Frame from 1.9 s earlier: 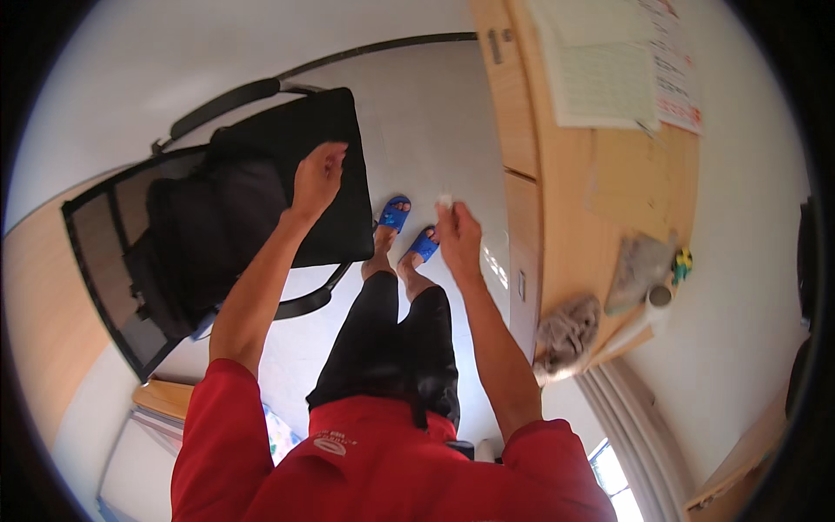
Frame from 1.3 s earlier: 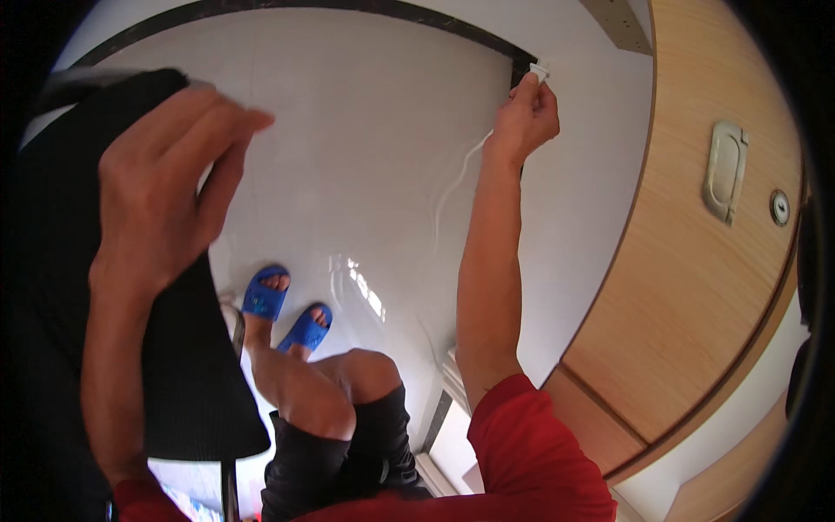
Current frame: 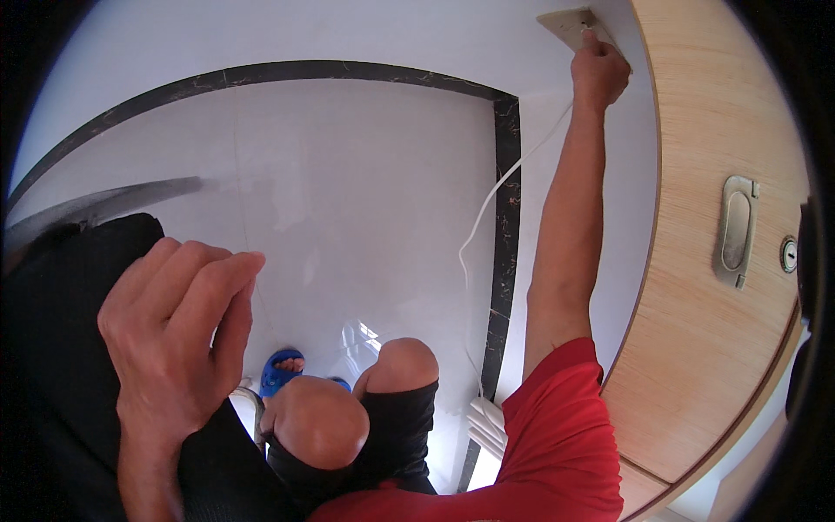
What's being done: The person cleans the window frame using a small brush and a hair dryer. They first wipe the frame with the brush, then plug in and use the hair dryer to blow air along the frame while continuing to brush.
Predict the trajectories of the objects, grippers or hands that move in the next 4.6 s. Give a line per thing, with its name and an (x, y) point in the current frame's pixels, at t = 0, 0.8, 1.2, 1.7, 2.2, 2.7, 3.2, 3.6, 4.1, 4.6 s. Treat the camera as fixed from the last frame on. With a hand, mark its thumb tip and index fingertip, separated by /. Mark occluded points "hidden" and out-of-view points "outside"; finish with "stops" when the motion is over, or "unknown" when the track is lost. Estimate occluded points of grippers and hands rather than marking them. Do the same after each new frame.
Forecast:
white hair dryer: (658, 444) (658, 444) (658, 444) (658, 444) outside outside outside outside outside outside
white power cord with plug: (491, 196) hidden hidden hidden hidden outside outside outside outside outside
left hand: (234, 281)/(241, 266) (216, 233)/(231, 212) (209, 220)/(229, 189) outside outside outside outside outside/(462, 514) outside outside
right hand: (585, 29)/(587, 42) (511, 73)/(547, 83) outside (613, 452)/(628, 443) outside outside outside outside outside outside

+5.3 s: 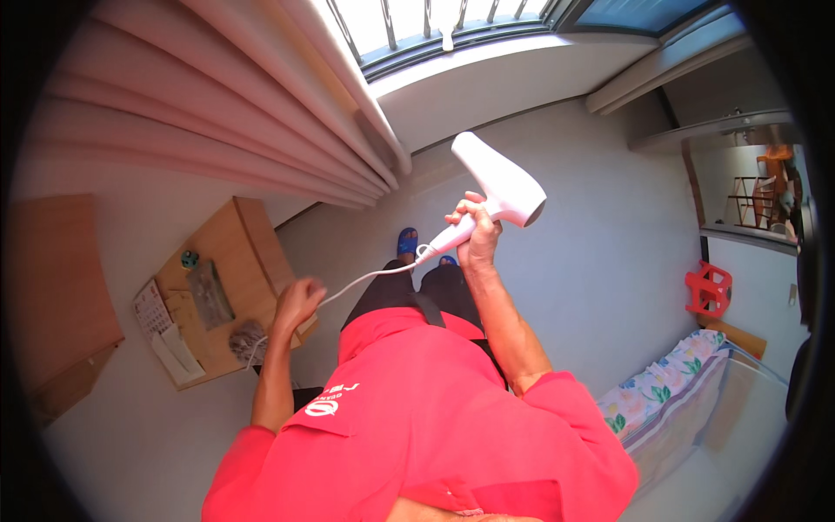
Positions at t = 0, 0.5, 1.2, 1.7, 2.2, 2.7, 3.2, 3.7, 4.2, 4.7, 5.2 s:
white hair dryer: (500, 183) (486, 189) (519, 187) (525, 190) (505, 194) (485, 169) (438, 151) (421, 151) (407, 114) (408, 113) (388, 125)
white power cord with plug: (342, 290) (329, 296) (345, 291) (363, 256) (371, 251) (362, 238) (352, 222) (339, 202) (319, 175) (313, 169) (307, 209)
beige pleated curtain: (235, 111) (186, 88) (148, 172) (164, 123) (276, 4) stops
small brush with yellow bristles: (447, 37) (447, 37) (447, 37) (447, 37) (447, 37) (447, 37) (447, 37) (447, 37) (447, 37) (520, 17) (512, 21)
left hand: (323, 292)/(318, 291) (331, 127)/(331, 99) (287, 169)/(288, 139) (326, 141)/(328, 110) (414, 180)/(437, 151) (449, 220)/(471, 191) (440, 196)/(432, 167) (422, 164)/(413, 154) (404, 140)/(393, 131) (405, 137)/(390, 134) (402, 147)/(383, 138)
right hand: (466, 205)/(467, 194) (458, 214)/(458, 205) (479, 198)/(480, 189) (478, 202)/(484, 191) (464, 201)/(476, 194) (423, 208)/(436, 189) (482, 191)/(491, 168) (504, 123)/(504, 110) (447, 65)/(457, 43) (531, 31)/(531, 26) (510, 26)/(513, 24)

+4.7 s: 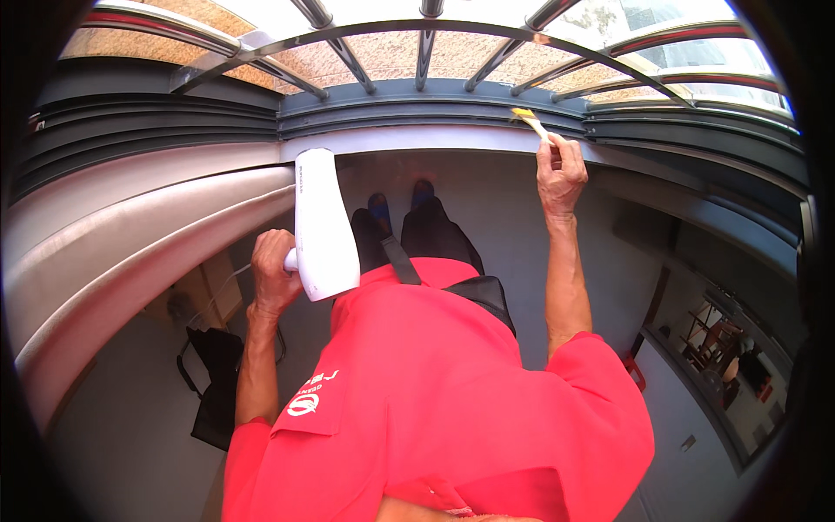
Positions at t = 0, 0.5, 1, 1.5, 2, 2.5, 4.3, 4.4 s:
white hair dryer: (324, 224) (306, 221) (305, 214) (314, 203) (315, 190) (347, 209) (345, 226) (345, 223)
small brush with yellow bristles: (534, 124) (527, 116) (526, 123) (495, 118) (438, 144) (507, 133) (495, 112) (493, 112)
left hand: (312, 251)/(294, 253) (310, 254)/(299, 230) (308, 250)/(293, 222) (309, 236)/(298, 220) (290, 226)/(293, 207) (316, 229)/(316, 228) (319, 245)/(313, 246) (316, 244)/(311, 245)
right hand: (542, 140)/(546, 134) (524, 116)/(530, 112) (526, 123)/(529, 119) (508, 128)/(509, 123) (453, 152)/(454, 144) (515, 144)/(519, 138) (515, 117)/(515, 110) (503, 117)/(503, 109)

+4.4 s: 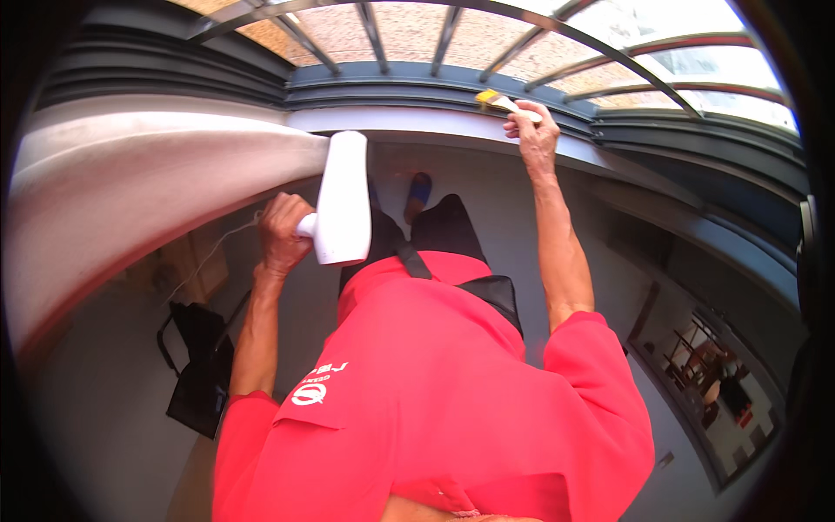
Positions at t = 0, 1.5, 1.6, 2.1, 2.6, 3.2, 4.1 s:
white hair dryer: (343, 198) (320, 171) (312, 172) (317, 192) (321, 200) (326, 188) (317, 181)
small brush with yellow bristles: (505, 104) (470, 122) (455, 123) (273, 91) (298, 71) (301, 99) (324, 74)
left hand: (310, 217)/(306, 218) (290, 211)/(293, 198) (286, 214)/(286, 199) (290, 229)/(290, 221) (294, 238)/(294, 230) (297, 225)/(298, 216) (299, 213)/(290, 199)
right hand: (514, 111)/(514, 104) (479, 133)/(479, 124) (465, 134)/(464, 123) (305, 95)/(294, 87) (326, 73)/(316, 71) (319, 95)/(318, 90) (324, 87)/(328, 81)

